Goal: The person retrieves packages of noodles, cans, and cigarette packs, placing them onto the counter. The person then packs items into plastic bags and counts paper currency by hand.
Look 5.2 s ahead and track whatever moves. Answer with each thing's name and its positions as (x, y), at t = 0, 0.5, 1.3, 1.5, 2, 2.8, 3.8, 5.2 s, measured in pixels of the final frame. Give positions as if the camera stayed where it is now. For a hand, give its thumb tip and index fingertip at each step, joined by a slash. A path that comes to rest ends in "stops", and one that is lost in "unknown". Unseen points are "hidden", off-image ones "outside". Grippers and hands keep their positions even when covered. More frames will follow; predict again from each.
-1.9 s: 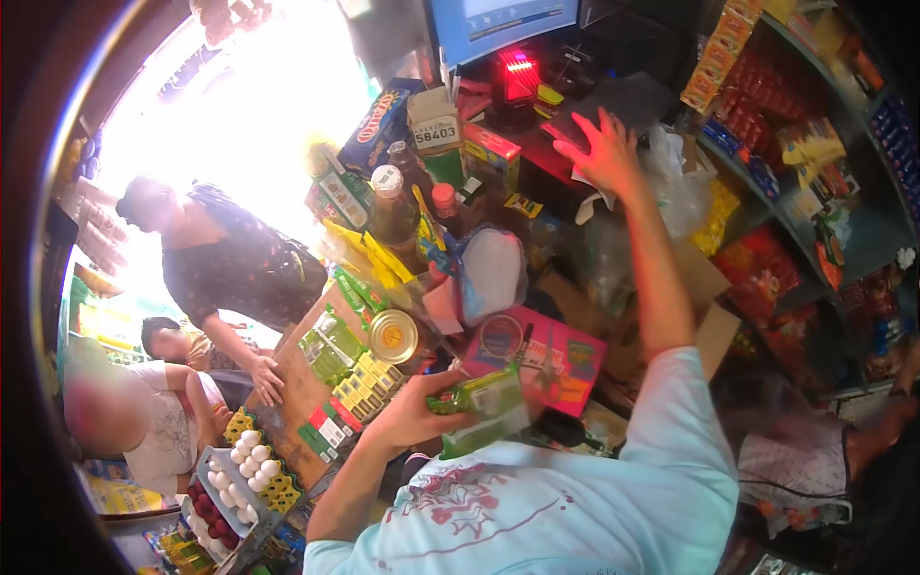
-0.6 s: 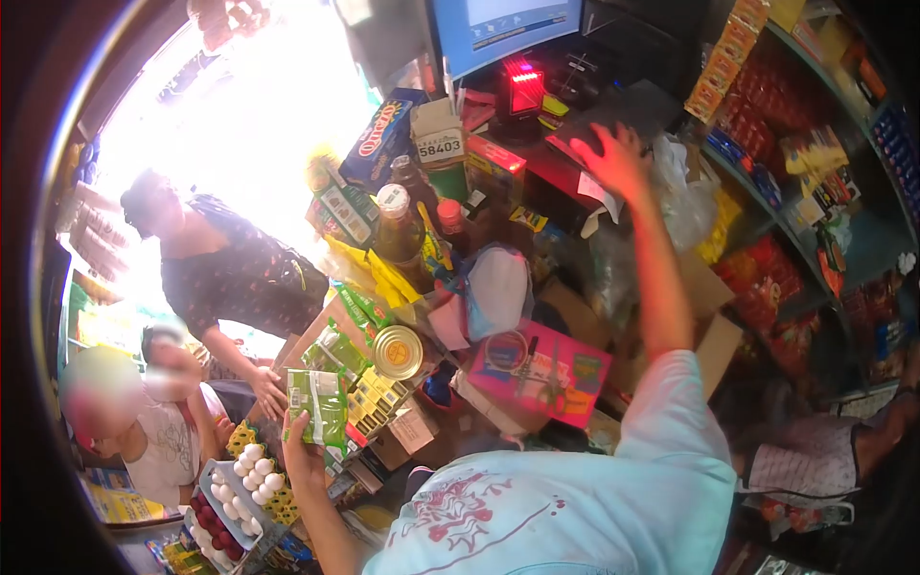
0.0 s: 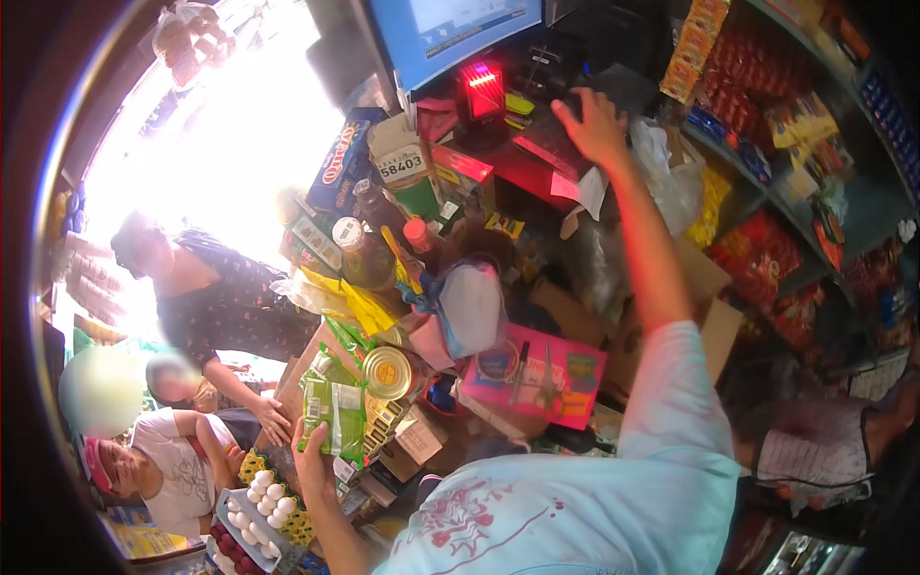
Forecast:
green noodle packet: (333, 417) (305, 423) (291, 445) (295, 411) (325, 373) stops
green noodle packet: (331, 368) (331, 368) (340, 360) (329, 345) (320, 364) (325, 370) stops
yellow cigarette pack: (358, 436) (358, 436) (358, 436) (358, 436) (358, 436) (479, 160) (451, 385) (474, 423)
left hand: (323, 426)/(313, 408) (292, 441)/(286, 426) (282, 470)/(279, 464) (286, 434)/(278, 429) (318, 409)/(316, 396) (365, 467)/(333, 433) (461, 411)/(463, 369) (503, 433)/(516, 401)
right hand: (551, 108)/(575, 87) (545, 86)/(573, 65) (319, 413)/(305, 401) (317, 383)/(306, 374) (334, 422)/(319, 408) (410, 250)/(476, 171) (517, 161)/(540, 129) (521, 159)/(543, 125)

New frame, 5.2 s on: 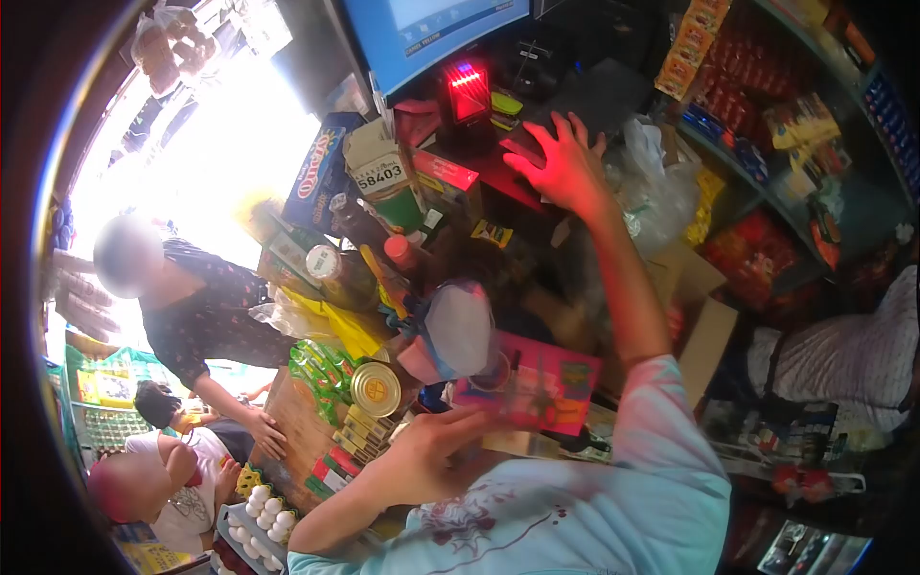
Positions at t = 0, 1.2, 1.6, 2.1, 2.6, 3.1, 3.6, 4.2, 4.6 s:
yellow cigarette pack: (467, 448) (497, 441) (495, 440) (459, 439) (403, 470) (366, 482) (331, 465) stops
red cigarette pack: (345, 460) (345, 460) (345, 460) (345, 460) (345, 460) (345, 460) (345, 460) (335, 476) (319, 489)
dark green cigarette pack: (338, 469) (338, 469) (338, 469) (338, 469) (338, 469) (338, 469) (338, 469) (333, 487) (311, 495)
left hand: (497, 462)/(509, 430) (488, 456)/(498, 431) (484, 455)/(494, 429) (461, 457)/(462, 428) (388, 488)/(383, 472) (397, 524)/(376, 512) (362, 484)/(315, 457) (351, 492)/(311, 472) (337, 507)/(290, 487)
right hand: (509, 164)/(532, 126) (508, 164)/(530, 126) (552, 135)/(582, 110) (552, 109)/(581, 98) (540, 132)/(545, 116) (365, 479)/(372, 472) (326, 466)/(328, 444) (322, 462)/(326, 444) (307, 479)/(312, 461)

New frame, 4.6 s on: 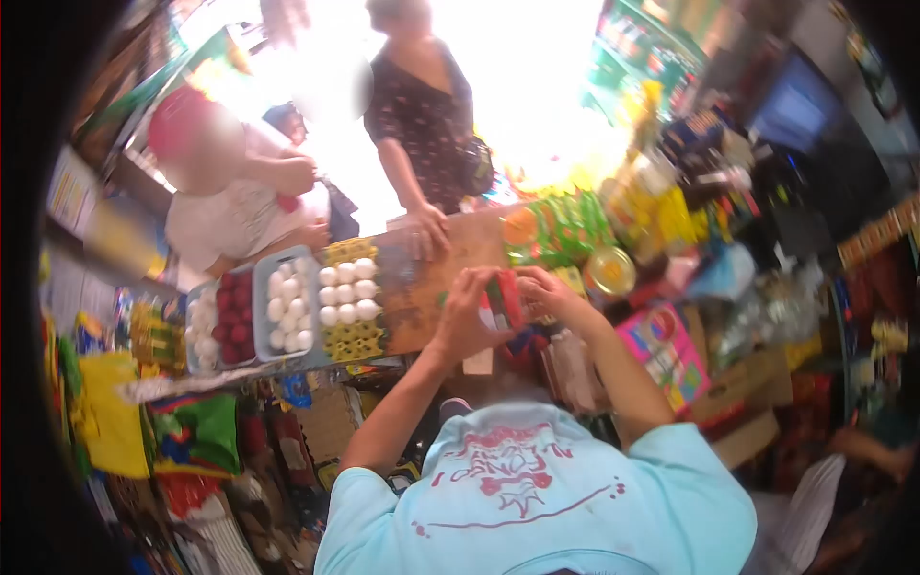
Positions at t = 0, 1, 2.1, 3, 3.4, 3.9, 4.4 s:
red cigarette pack: (510, 299) (821, 243) (578, 267) (522, 281) (517, 287) (510, 294) (510, 294)
dark green cigarette pack: (496, 298) (804, 251) (588, 281) (531, 278) (501, 293) (499, 302) (499, 302)
red and white cigarette pack: (475, 308) (475, 308) (475, 308) (475, 308) (475, 308) (479, 301) (779, 276)
green Mighty cigarette pack: (463, 310) (463, 310) (463, 310) hidden hidden (468, 311) (744, 254)
left hand: (518, 326)/(503, 272) (801, 247)/(797, 246) (560, 327)/(549, 267) (484, 348)/(470, 278) (486, 336)/(470, 287) (496, 337)/(477, 270) (732, 294)/(732, 256)
right hand: (520, 281)/(513, 275) (824, 254)/(821, 247) (589, 277)/(584, 270) (522, 291)/(533, 283) (492, 307)/(514, 276) (516, 282)/(522, 266) (776, 294)/(782, 271)

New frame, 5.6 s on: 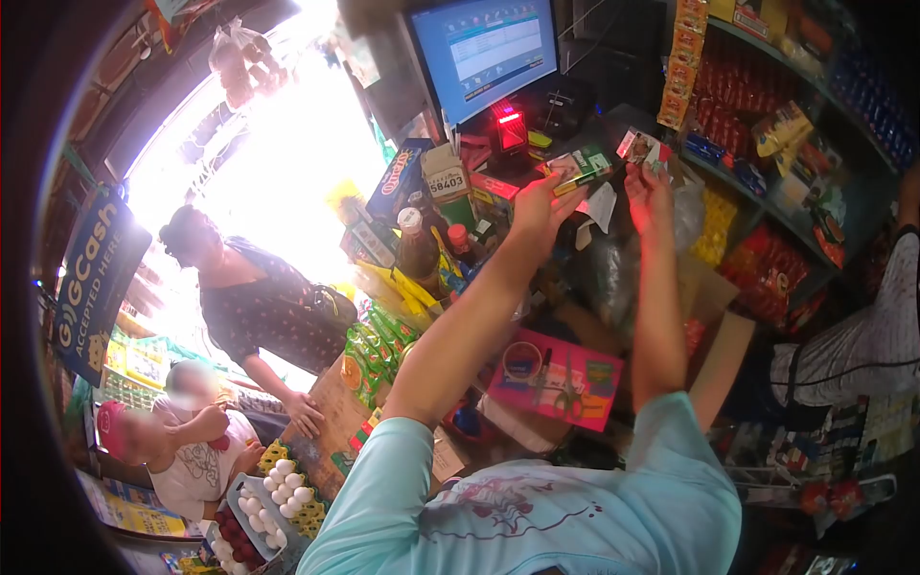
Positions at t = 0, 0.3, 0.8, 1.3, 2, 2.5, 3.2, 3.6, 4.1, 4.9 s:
red and white cigarette pack: (641, 149) (604, 150) (622, 202) (642, 190) (451, 373) (361, 451) stops
green Mighty cigarette pack: (579, 171) (624, 177) (602, 174) (587, 182) (374, 382) (354, 460) stops
left hand: (553, 173)/(564, 173) (592, 186)/(596, 179) (574, 182)/(578, 180) (572, 193)/(569, 187) (383, 422)/(355, 416) (346, 476)/(338, 471) (353, 468)/(345, 468) stops
right hand: (643, 162)/(646, 154) (617, 165)/(607, 157) (627, 178)/(625, 171) (655, 203)/(654, 193) (369, 407)/(370, 387) (351, 474)/(363, 455) (378, 488)/(359, 468) (380, 477)/(364, 452) (385, 461)/(373, 434) (402, 432)/(404, 407)

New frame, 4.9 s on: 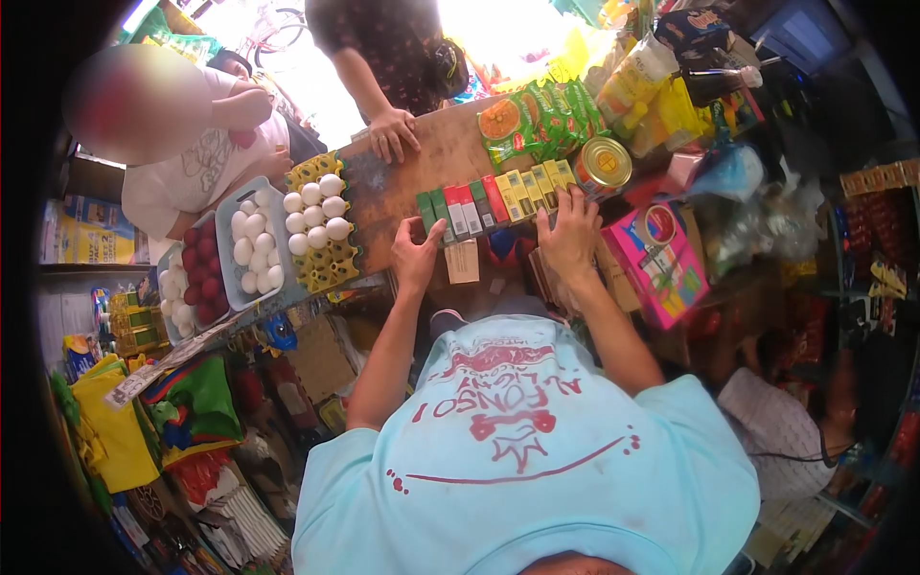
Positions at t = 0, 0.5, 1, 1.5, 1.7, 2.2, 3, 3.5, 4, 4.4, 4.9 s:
left hand: (442, 222)/(425, 222) (442, 221)/(426, 222) (440, 222)/(427, 222) (441, 220)/(432, 220) (443, 220)/(429, 230) (438, 215)/(427, 226) (408, 197)/(399, 194) (427, 172)/(410, 179) (421, 184)/(409, 193) (376, 210)/(395, 221) (409, 219)/(412, 223)
right hand: (544, 212)/(563, 189) (544, 212)/(563, 189) (596, 202)/(615, 164) (600, 168)/(621, 136) (576, 142)/(603, 107) (572, 141)/(595, 115) (563, 152)/(587, 119) (575, 153)/(595, 120) (571, 157)/(590, 124) (569, 158)/(586, 120) (564, 147)/(589, 113)

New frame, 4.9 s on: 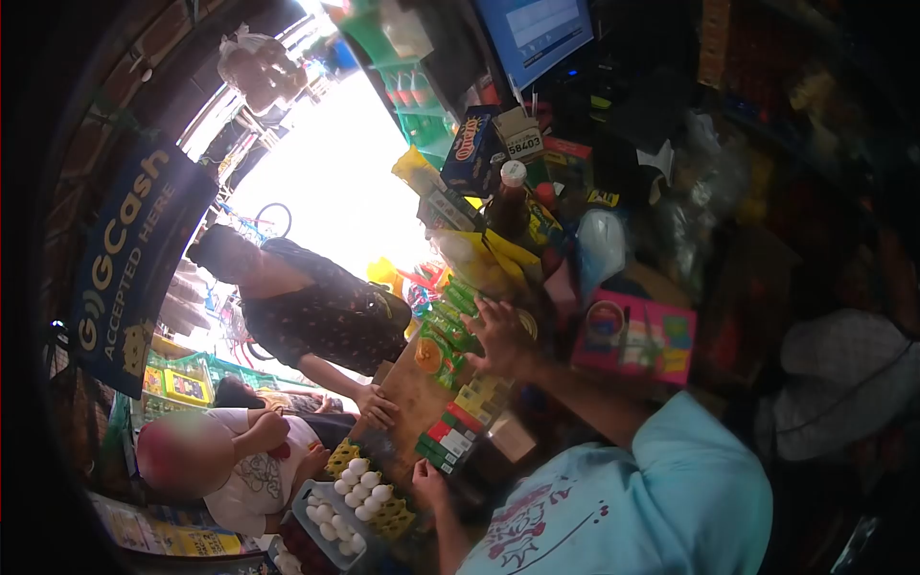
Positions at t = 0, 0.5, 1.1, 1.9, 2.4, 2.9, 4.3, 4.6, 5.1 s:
left hand: (426, 458)/(431, 459) (427, 458)/(432, 459) (429, 489)/(424, 485) outside outside outside outside outside outside
right hand: (469, 354)/(465, 313) (470, 357)/(467, 317) (470, 356)/(458, 323) (415, 559)/(405, 546) outside outside/(429, 573) (502, 494)/(505, 489) (489, 523)/(490, 513) outside

